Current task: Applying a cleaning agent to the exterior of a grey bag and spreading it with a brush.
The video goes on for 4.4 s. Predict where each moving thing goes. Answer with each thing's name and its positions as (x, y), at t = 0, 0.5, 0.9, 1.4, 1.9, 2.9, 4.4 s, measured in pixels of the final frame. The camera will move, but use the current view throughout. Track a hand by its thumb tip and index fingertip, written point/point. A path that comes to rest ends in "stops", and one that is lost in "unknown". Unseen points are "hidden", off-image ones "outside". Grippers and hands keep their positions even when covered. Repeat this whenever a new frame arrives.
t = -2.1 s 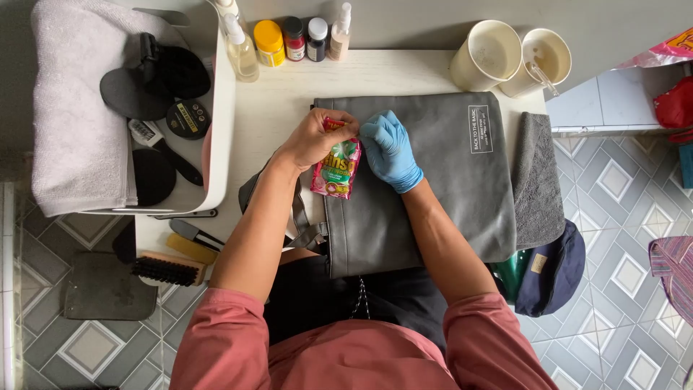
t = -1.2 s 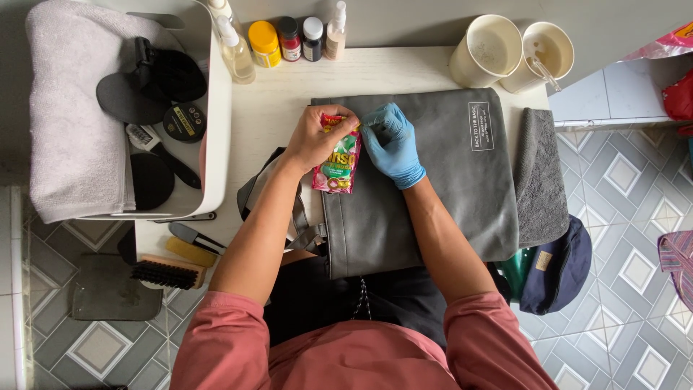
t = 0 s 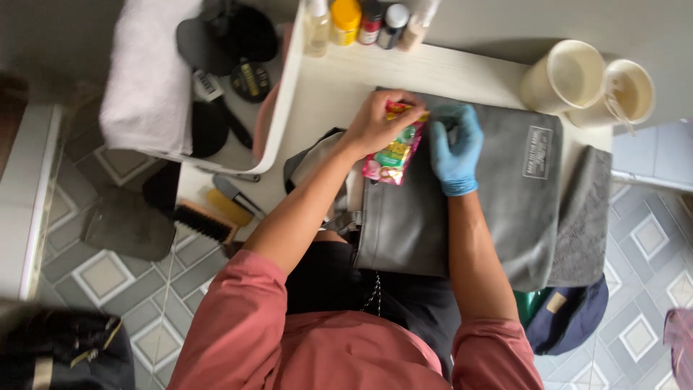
pink Rinso detergent sachet: (394, 149) (404, 150) (401, 164) (400, 164) (397, 151) (459, 276) (421, 245)
left hand: (423, 113)/(423, 109) (418, 112)/(416, 71) (420, 120)/(428, 88) (421, 121)/(430, 94) (411, 113)/(414, 82) (493, 297)/(502, 263) (421, 234)/(408, 245)
right hand: (434, 121)/(434, 116) (282, 207)/(278, 203) (261, 210)/(253, 195) (262, 197)/(261, 183) (271, 207)/(273, 198) (486, 275)/(496, 276) (435, 238)/(457, 253)

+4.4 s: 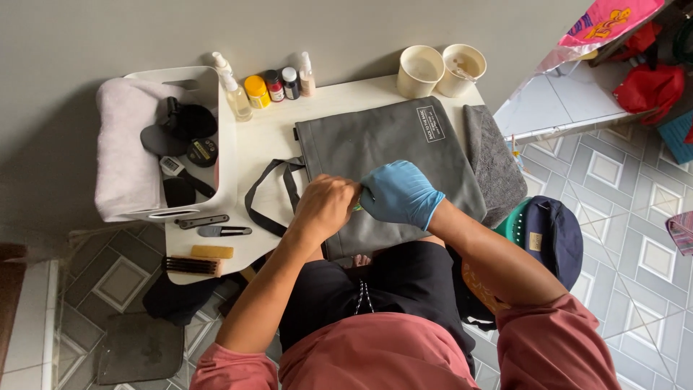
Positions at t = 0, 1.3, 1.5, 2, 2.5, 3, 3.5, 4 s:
pink Rinso detergent sachet: (356, 203) (361, 199) (360, 201) (363, 202) (356, 188) (351, 188) (350, 192) hidden
left hand: (352, 194)/(347, 206) (353, 193)/(353, 190) (357, 193)/(354, 196) (361, 190)/(361, 192) (354, 180)/(357, 176) (352, 185)/(351, 189) (353, 191)/(341, 205) (350, 189)/(340, 209)
right hand: (364, 193)/(384, 197) (367, 182)/(378, 194) (365, 185)/(382, 195) (364, 184)/(378, 193) (361, 177)/(365, 187) (358, 183)/(363, 190) (357, 186)/(372, 189) (364, 189)/(376, 188)

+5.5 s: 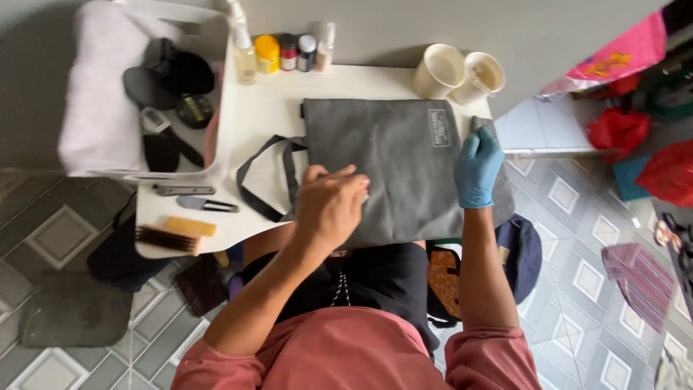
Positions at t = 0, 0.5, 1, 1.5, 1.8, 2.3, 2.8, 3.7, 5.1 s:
pink Rinso detergent sachet: (365, 196) (358, 194) (360, 199) (365, 198) (401, 210) (422, 260) (503, 144) (485, 63) (478, 37)
left hand: (362, 191)/(365, 189) (353, 179)/(357, 178) (354, 187)/(361, 186) (357, 190)/(364, 189) (390, 206)/(396, 210) (434, 241)/(441, 247) (366, 90)/(366, 87) (338, 83)/(345, 84) (338, 84)/(345, 88)
right hand: (478, 139)/(471, 147) (493, 267)/(490, 266) (414, 331)/(413, 335) (423, 322)/(425, 326) (470, 250)/(465, 231) (419, 225)/(404, 211) (500, 155)/(495, 146) (483, 72)/(495, 79) (480, 38)/(491, 40)

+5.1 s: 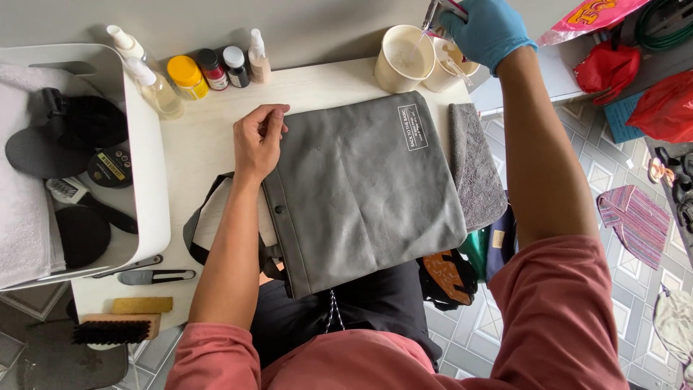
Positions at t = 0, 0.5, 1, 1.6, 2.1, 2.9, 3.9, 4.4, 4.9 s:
pink Rinso detergent sachet: (444, 13) hidden hidden (442, 63) (354, 103) (331, 87) stops
clear plastic spoon: (456, 66) (456, 66) (456, 66) (456, 66) (456, 66) (457, 59) (412, 61) (431, 57) (412, 55)
left hand: (278, 111)/(289, 111) (276, 109)/(289, 111) (277, 112)/(288, 111) (294, 121)/(296, 109) (345, 129)/(351, 93) (346, 102)/(341, 97) (343, 102)/(338, 95) stops

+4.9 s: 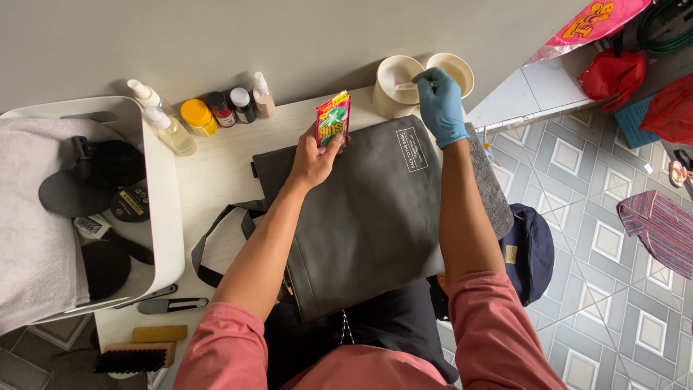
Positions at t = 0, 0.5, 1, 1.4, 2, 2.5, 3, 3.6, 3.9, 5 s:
clear plastic spoon: (408, 86) (423, 90) (408, 91) (420, 93) (424, 94) (412, 96) stops
right hand: (429, 81)/(418, 82) (435, 89)/(429, 86) (426, 82)/(416, 85) (438, 83)/(426, 87) (443, 87)/(432, 90) (433, 87)/(423, 92) (433, 85)/(423, 90) (431, 87)/(420, 93) (436, 87)/(426, 92) (431, 87)/(421, 93)

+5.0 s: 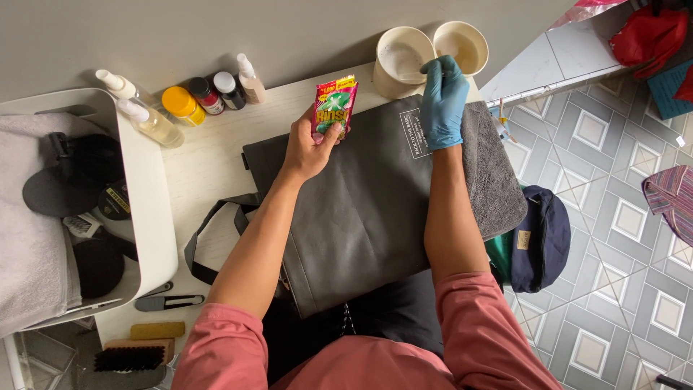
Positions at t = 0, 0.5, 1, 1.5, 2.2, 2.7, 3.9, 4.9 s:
clear plastic spoon: (415, 74) (414, 71) (427, 68) (430, 71) (413, 72) (413, 70) (427, 75) (411, 74)

